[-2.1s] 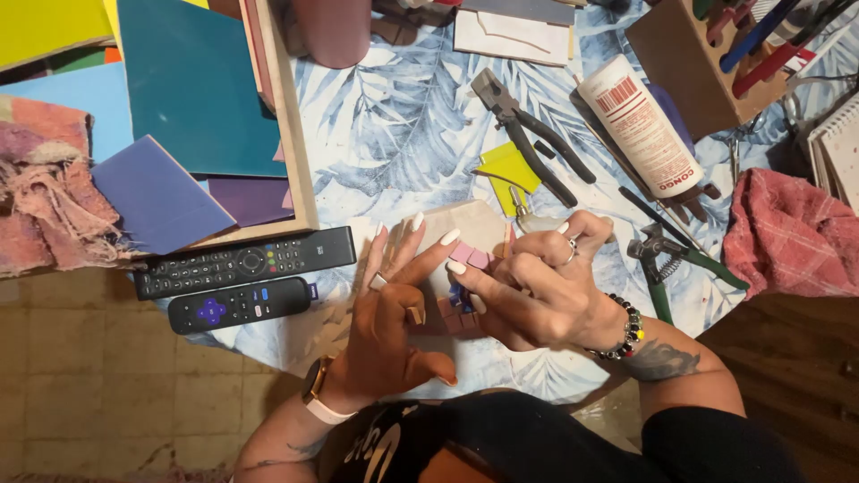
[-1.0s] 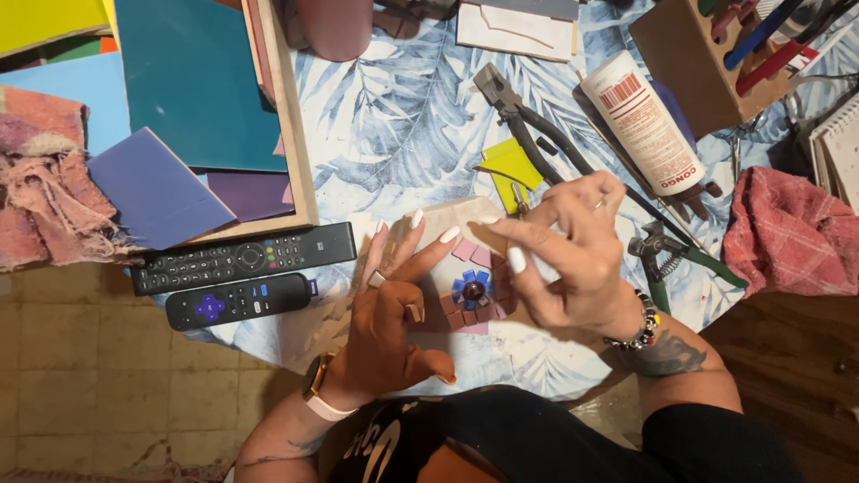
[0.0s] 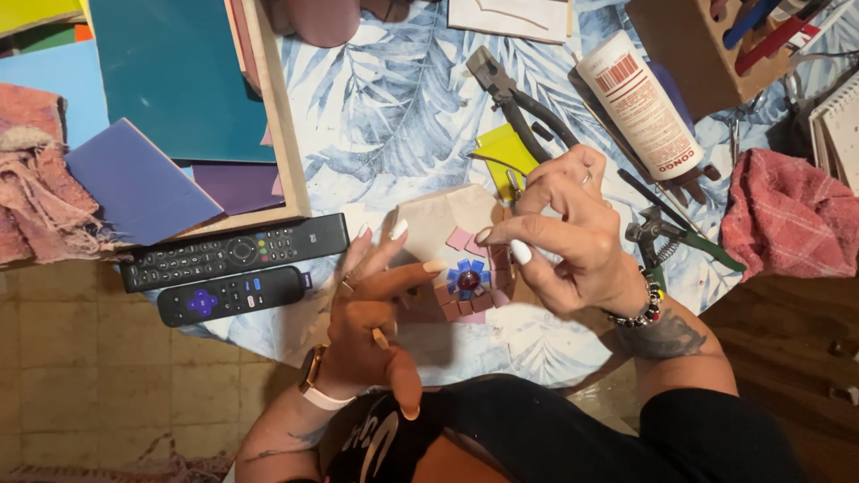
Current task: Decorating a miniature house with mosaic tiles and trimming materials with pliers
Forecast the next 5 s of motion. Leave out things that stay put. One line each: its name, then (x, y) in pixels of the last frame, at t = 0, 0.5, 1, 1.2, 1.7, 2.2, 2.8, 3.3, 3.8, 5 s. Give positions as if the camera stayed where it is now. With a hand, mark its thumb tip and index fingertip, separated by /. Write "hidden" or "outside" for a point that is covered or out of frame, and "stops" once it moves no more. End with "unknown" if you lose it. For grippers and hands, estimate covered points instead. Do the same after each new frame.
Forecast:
small pink tile piece: hidden hidden (425, 391) (445, 439) (488, 475) (475, 473) (455, 465) (457, 470) (467, 462) (448, 442)
left hand: (408, 413)/(380, 349) (404, 371)/(387, 353) (435, 412)/(432, 375) (450, 463)/(459, 425) (483, 471)/(497, 468) (480, 459)/(492, 460) (466, 456)/(471, 451) (472, 463)/(478, 457) (470, 469)/(475, 456) (434, 450)/(438, 431)
right hand: (521, 251)/(487, 238) (564, 244)/(534, 223) (541, 357)/(533, 353) (521, 401)/(512, 385) (497, 482)/(495, 482) outside (466, 481)/(464, 475) outside/(466, 480) (468, 477)/(465, 458) (462, 452)/(467, 444)

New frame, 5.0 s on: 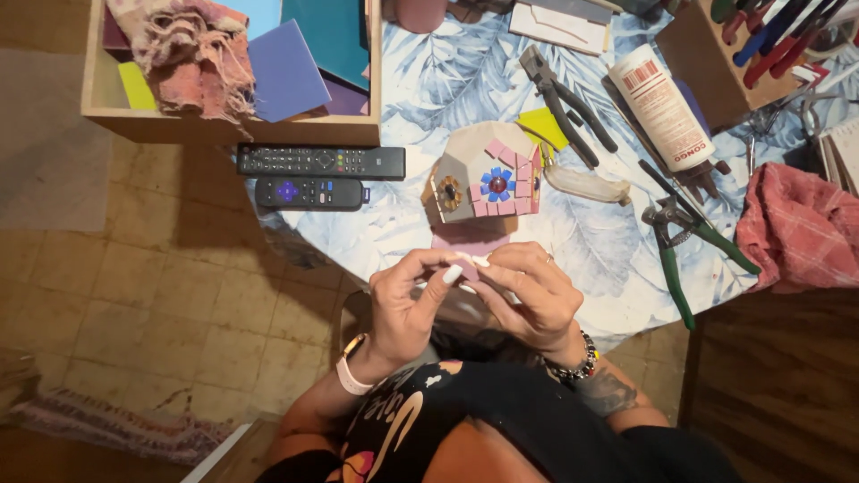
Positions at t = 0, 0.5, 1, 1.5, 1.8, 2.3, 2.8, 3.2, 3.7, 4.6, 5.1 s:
small pink tile piece: (466, 267) (474, 262) (477, 262) (478, 264) (475, 270) (482, 268) (483, 255) (486, 255) (489, 262) (454, 179) (462, 163)
left hand: (454, 265)/(459, 259) (459, 272)/(464, 254) (468, 271)/(472, 252) (469, 273)/(476, 254) (469, 274)/(473, 249) (468, 274)/(469, 257) (474, 261)/(462, 260) (471, 262)/(462, 267) (476, 273)/(475, 259) (439, 193)/(437, 182) (455, 178)/(449, 163)
right hand: (475, 280)/(480, 272) (477, 276)/(488, 269) (479, 274)/(491, 270) (481, 275)/(493, 271) (481, 278)/(487, 272) (498, 267)/(495, 254) (503, 253)/(498, 243) (506, 253)/(500, 240) (504, 255)/(498, 245) (586, 206)/(585, 173) (575, 198)/(570, 174)

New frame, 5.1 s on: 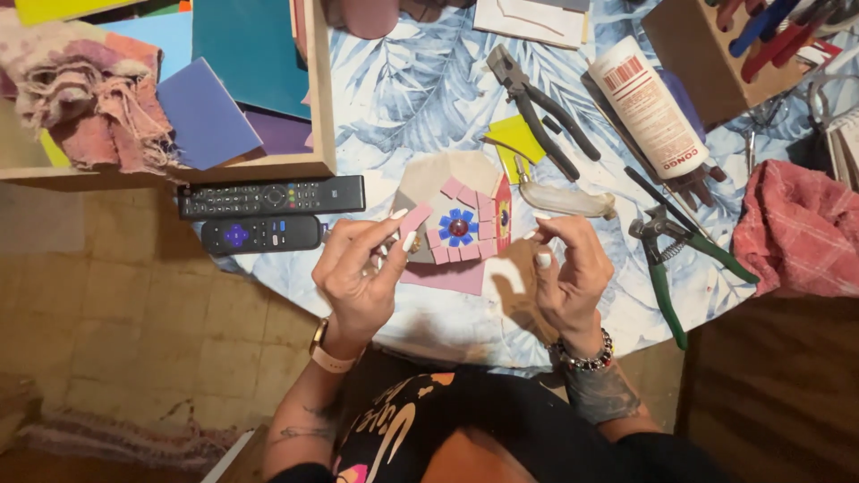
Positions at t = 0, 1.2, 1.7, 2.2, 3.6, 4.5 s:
green-handled tile nippers: (668, 243) (668, 243) (668, 243) (668, 243) (657, 279) (545, 312)
small pink tile piece: (413, 219) (416, 208) (420, 210) (427, 211) (485, 337) (494, 333)
left hand: (407, 235)/(398, 220) (403, 224)/(399, 210) (409, 224)/(403, 208) (417, 228)/(409, 214) (467, 341)/(471, 327) (480, 339)/(482, 325)
right hand: (543, 251)/(540, 217) (539, 254)/(536, 219) (539, 255)/(536, 220) (538, 252)/(537, 220) (686, 327)/(685, 333) (593, 344)/(585, 311)

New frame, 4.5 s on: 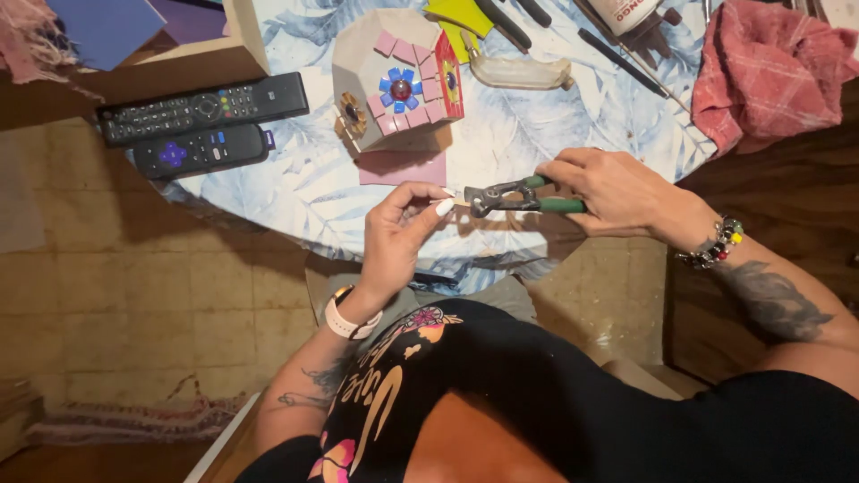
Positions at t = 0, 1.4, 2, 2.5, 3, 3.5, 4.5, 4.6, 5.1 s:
green-handled tile nippers: (517, 196) (518, 202) (523, 206) (523, 209) (599, 260) (670, 323) (665, 321) (662, 320) (656, 314)
small pink tile piece: (458, 197) (460, 210) (464, 214) (467, 219) (544, 252) (621, 300) (616, 297) (614, 294) hidden
left hand: (444, 204)/(445, 192) (443, 207)/(440, 200) (447, 207)/(446, 197) (453, 208)/(452, 200) (537, 244)/(537, 239) (617, 290)/(619, 289) (616, 284)/(616, 281) stops
right hand: (565, 209)/(553, 179) (555, 207)/(559, 188) (555, 212)/(556, 195) (552, 213)/(563, 199) (617, 270)/(628, 256) (669, 344)/(673, 325) (659, 332)/(670, 314) (655, 333)/(666, 318) (652, 331)/(655, 311)

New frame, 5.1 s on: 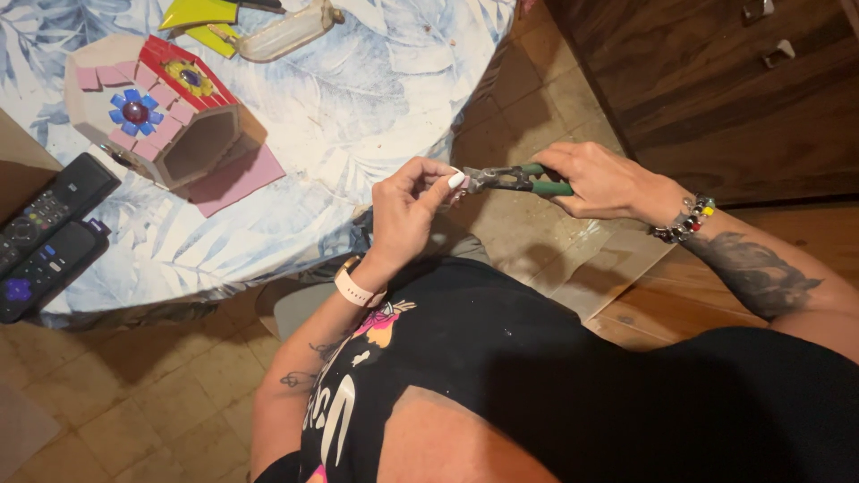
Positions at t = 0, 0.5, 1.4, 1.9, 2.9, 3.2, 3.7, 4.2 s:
green-handled tile nippers: (517, 178) (517, 177) (514, 178) (514, 179) (515, 180) (513, 178) (513, 176) (407, 141)
small pink tile piece: hidden hidden hidden hidden hidden hidden (457, 184) (349, 186)
left hand: (458, 177)/(457, 173) (460, 177)/(457, 172) (456, 176)/(456, 172) (457, 177)/(455, 175) (457, 178)/(456, 175) (457, 178)/(455, 174) (455, 178)/(454, 174) (328, 187)/(326, 184)
right hand: (546, 196)/(542, 176) (538, 192)/(546, 175) (537, 196)/(545, 179) (538, 194)/(548, 175) (541, 193)/(547, 176) (540, 195)/(547, 178) (537, 194)/(546, 178) (453, 154)/(442, 134)

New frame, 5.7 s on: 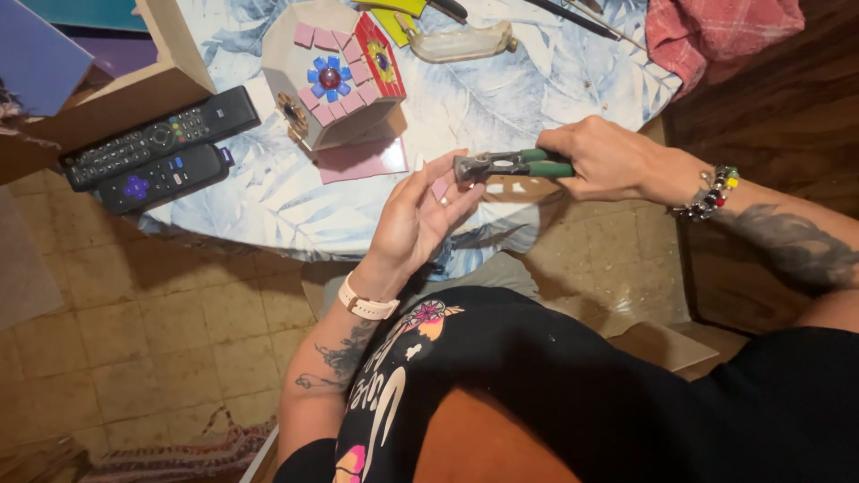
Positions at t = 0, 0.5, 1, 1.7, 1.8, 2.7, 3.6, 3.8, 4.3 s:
green-handled tile nippers: (513, 165) (509, 142) (538, 79) (456, 27) stops
small pink tile piece: (442, 186) (446, 180) (460, 172) (431, 65) (365, 54) (227, 39) (235, 20) (234, 17) (242, 18)
left hand: (424, 165)/(461, 153) (435, 159)/(467, 142) (453, 182)/(461, 146) (450, 191)/(463, 156) (426, 216)/(444, 199) (208, 120)/(227, 44) (246, 106)/(255, 40) stops
right hand: (552, 181)/(547, 170) (501, 183)/(513, 138) (528, 114)/(547, 77) (428, 72)/(429, 52) (367, 61)/(362, 44) (330, 69)/(310, 58) (312, 62)/(286, 52) (312, 61)/(284, 50) (316, 66)/(289, 50)

